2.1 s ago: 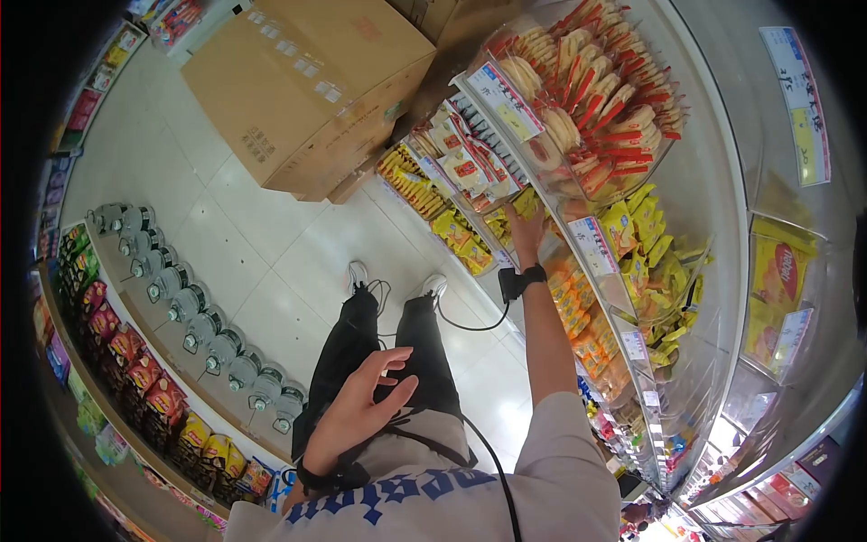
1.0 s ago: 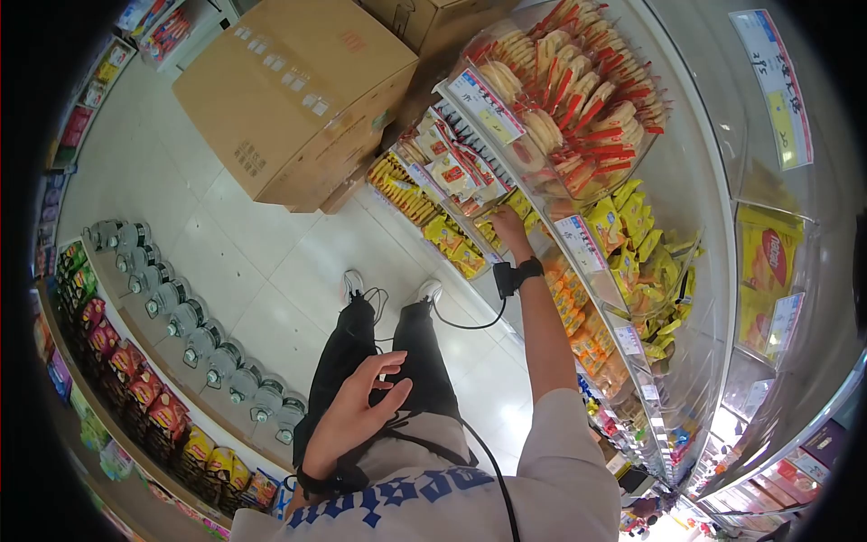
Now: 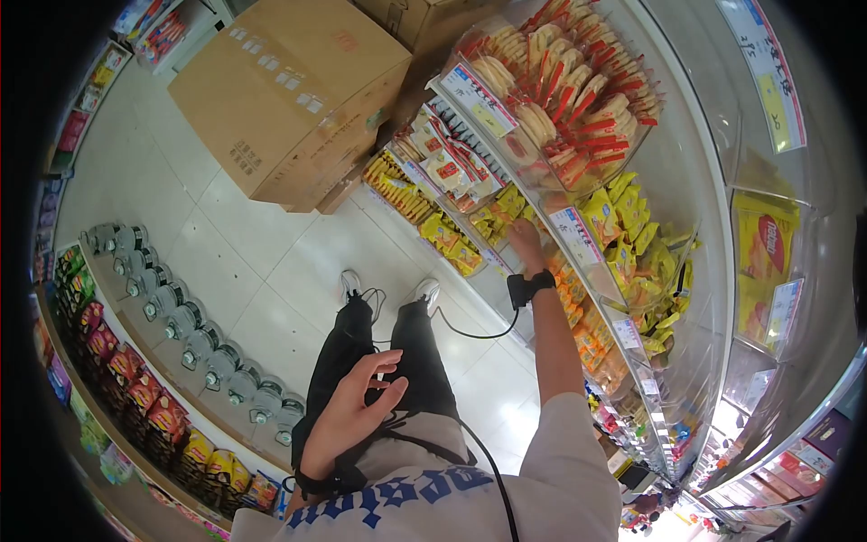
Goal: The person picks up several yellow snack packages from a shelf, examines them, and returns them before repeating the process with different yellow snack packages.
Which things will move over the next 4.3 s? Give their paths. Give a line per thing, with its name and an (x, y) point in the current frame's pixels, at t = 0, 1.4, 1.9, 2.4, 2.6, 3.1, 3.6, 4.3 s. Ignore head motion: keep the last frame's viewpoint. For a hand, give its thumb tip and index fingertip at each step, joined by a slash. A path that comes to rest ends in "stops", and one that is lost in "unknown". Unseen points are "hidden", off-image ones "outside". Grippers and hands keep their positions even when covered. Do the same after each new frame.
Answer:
yellow snack package: hidden hidden (662, 354) (671, 416) (653, 423) (663, 367) (654, 360) (673, 375)
yellow snack package: hidden hidden hidden hidden hidden (636, 300) (690, 349) (689, 381)
right hand: (510, 225)/(512, 227) (591, 387)/(587, 374) (658, 359)/(669, 348) (673, 421)/(686, 406) (663, 435)/(675, 417) (634, 320)/(643, 304) (697, 365)/(694, 356) (676, 415)/(694, 378)

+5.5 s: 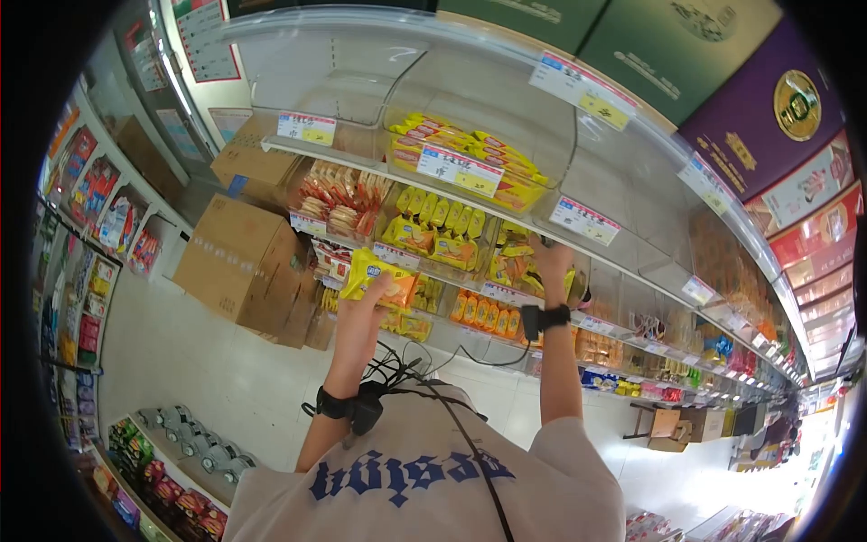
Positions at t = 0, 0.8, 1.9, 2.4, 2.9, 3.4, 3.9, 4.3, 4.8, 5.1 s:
yellow snack package: (379, 280) (407, 283) hidden hidden hidden hidden hidden hidden hidden hidden
yellow snack package: hidden (468, 272) (401, 274) (389, 284) (383, 286) (398, 294) (402, 294) (398, 290) (377, 285) (372, 275)
yellow snack package: hidden hidden hidden hidden hidden (506, 264) (510, 263) (443, 278) (413, 276) (408, 286)
left hand: (385, 274)/(383, 260) (415, 283)/(409, 270) (397, 274)/(396, 262) (380, 276)/(387, 264) (374, 280)/(379, 272) (391, 286)/(395, 274) (396, 286)/(402, 276) (407, 287)/(406, 275) (394, 286)/(397, 277) (379, 282)/(379, 267)
right hand: (534, 234)/(552, 218) (471, 290)/(478, 262) (414, 288)/(431, 270) (548, 260)/(572, 254) (531, 263)/(547, 244) (488, 279)/(502, 254) (503, 272)/(519, 252) (448, 286)/(457, 269) (426, 289)/(433, 270) (414, 303)/(417, 267)

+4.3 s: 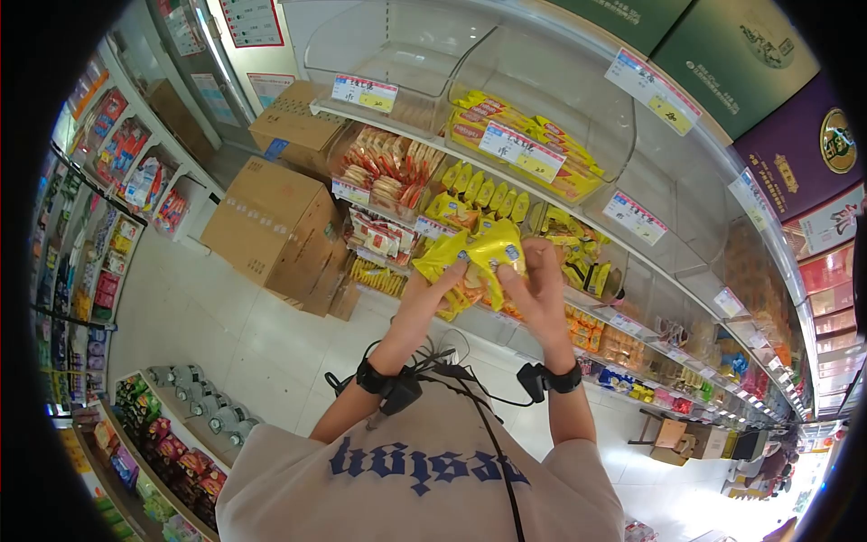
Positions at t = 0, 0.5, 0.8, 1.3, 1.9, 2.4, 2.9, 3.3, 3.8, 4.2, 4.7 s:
yellow snack package: (446, 266) (424, 259) (418, 248) (422, 232) (408, 238) (404, 240) (379, 248) hidden hidden hidden hidden
yellow snack package: (497, 257) (464, 252) (458, 263) (436, 267) (422, 269) (416, 271) (391, 276) (381, 279) (369, 295) (342, 294) (318, 303)
left hand: (457, 263)/(454, 251) (442, 261)/(444, 253) (427, 256)/(426, 241) (419, 257)/(426, 236) (387, 262)/(422, 241) (381, 261)/(414, 242) (360, 266)/(392, 249) (355, 269)/(378, 263) (349, 290)/(350, 290) (349, 288)/(354, 277) (312, 283)/(329, 275)
right hand: (503, 266)/(512, 250) (478, 266)/(486, 248) (467, 280)/(471, 244) (447, 288)/(455, 242) (421, 300)/(446, 235) (415, 304)/(443, 231) (387, 314)/(408, 242) (372, 306)/(394, 258) (369, 311)/(391, 285) (347, 328)/(377, 258) (347, 309)/(376, 261)

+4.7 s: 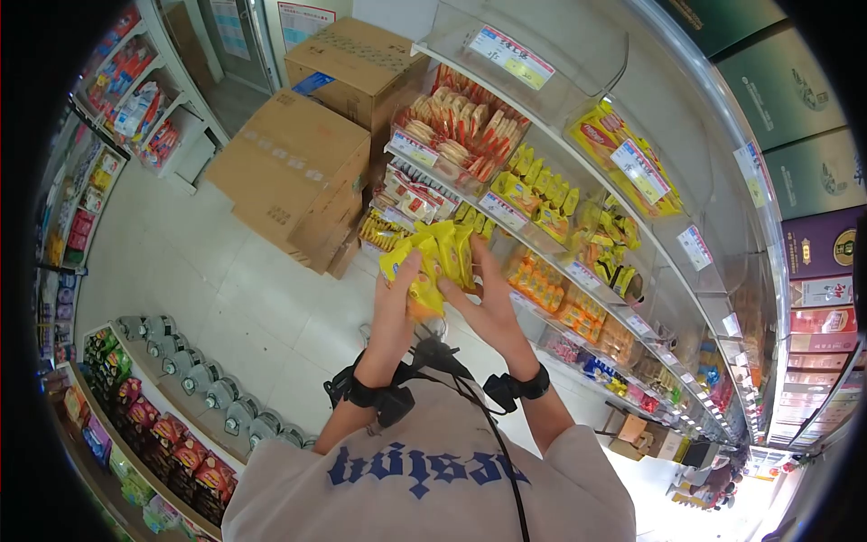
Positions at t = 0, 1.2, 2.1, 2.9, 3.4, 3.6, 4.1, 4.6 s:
yellow snack package: (412, 278) (389, 314) (361, 330) (371, 323) (373, 325) (375, 327) (374, 324) (366, 324)
left hand: (415, 255)/(423, 246) (389, 293)/(399, 299) (355, 316)/(367, 321) (368, 309)/(377, 314) (372, 310)/(379, 315) (374, 312)/(380, 317) (372, 309)/(380, 315) (363, 308)/(373, 315)
right hand: (440, 287)/(472, 237) (483, 248)/(512, 237) (487, 239)/(512, 233) (485, 251)/(488, 260) (483, 253)/(483, 261) (487, 243)/(486, 247) (466, 235)/(468, 240) (458, 232)/(461, 236)

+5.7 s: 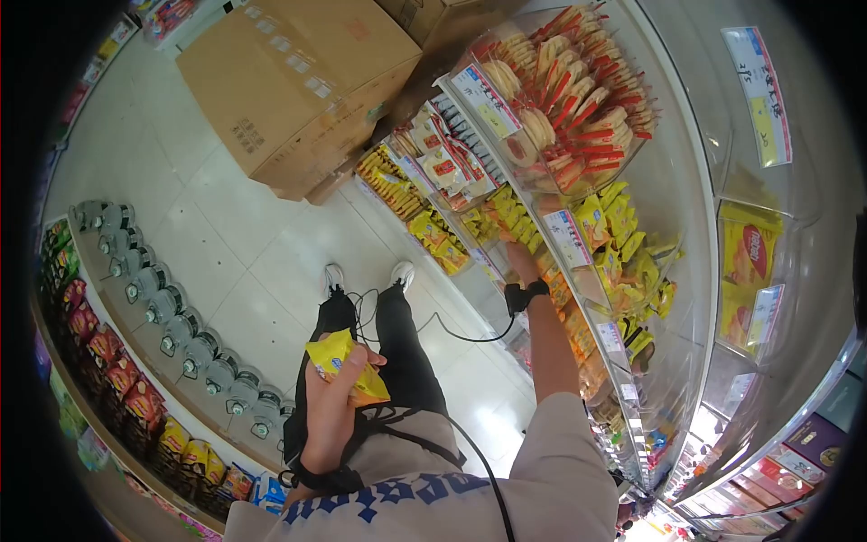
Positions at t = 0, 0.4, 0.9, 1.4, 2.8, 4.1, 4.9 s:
yellow snack package: (347, 369) (359, 365) (390, 351) (539, 379) (620, 348) hidden hidden
yellow snack package: hidden hidden hidden hidden (664, 342) (624, 370) (615, 372)
left hand: (355, 349)/(360, 350) (365, 356)/(365, 340) (400, 344)/(406, 310) (568, 355)/(562, 340) (635, 356)/(627, 314) (640, 376)/(630, 338) (630, 378)/(620, 340)
right hand: (504, 243)/(508, 251) (506, 241)/(510, 250) (498, 307)/(493, 300) (650, 377)/(648, 368) (667, 355)/(670, 344) (646, 313)/(651, 305) (651, 325)/(654, 306)

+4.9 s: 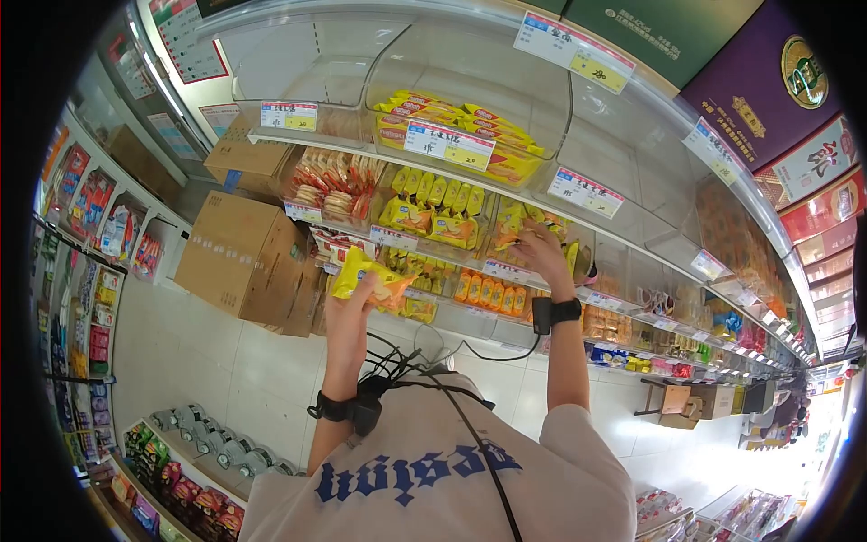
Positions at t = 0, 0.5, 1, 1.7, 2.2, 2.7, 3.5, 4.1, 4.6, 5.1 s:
yellow snack package: (373, 280) (398, 277) (381, 277) hidden hidden hidden hidden hidden hidden hidden
yellow snack package: (509, 230) (507, 235) (418, 272) (389, 272) (378, 284) (371, 282) (403, 275) (380, 274) (357, 285) hidden
yellow snack package: hidden hidden hidden hidden hidden (535, 214) (477, 260) (412, 271) (396, 283) (359, 310)
left hand: (369, 276)/(368, 263) (399, 274)/(398, 260) (395, 282)/(398, 263) (397, 279)/(391, 259) (374, 281)/(380, 269) (366, 279)/(368, 265) (407, 274)/(406, 260) (388, 287)/(387, 268) (386, 300)/(379, 270) (355, 333)/(336, 284)
right hand: (522, 235)/(523, 220) (519, 245)/(520, 226) (433, 288)/(433, 266) (417, 291)/(419, 270) (539, 226)/(548, 208) (533, 225)/(544, 210) (487, 281)/(498, 254) (417, 302)/(427, 267) (399, 312)/(409, 277) (351, 352)/(357, 292)

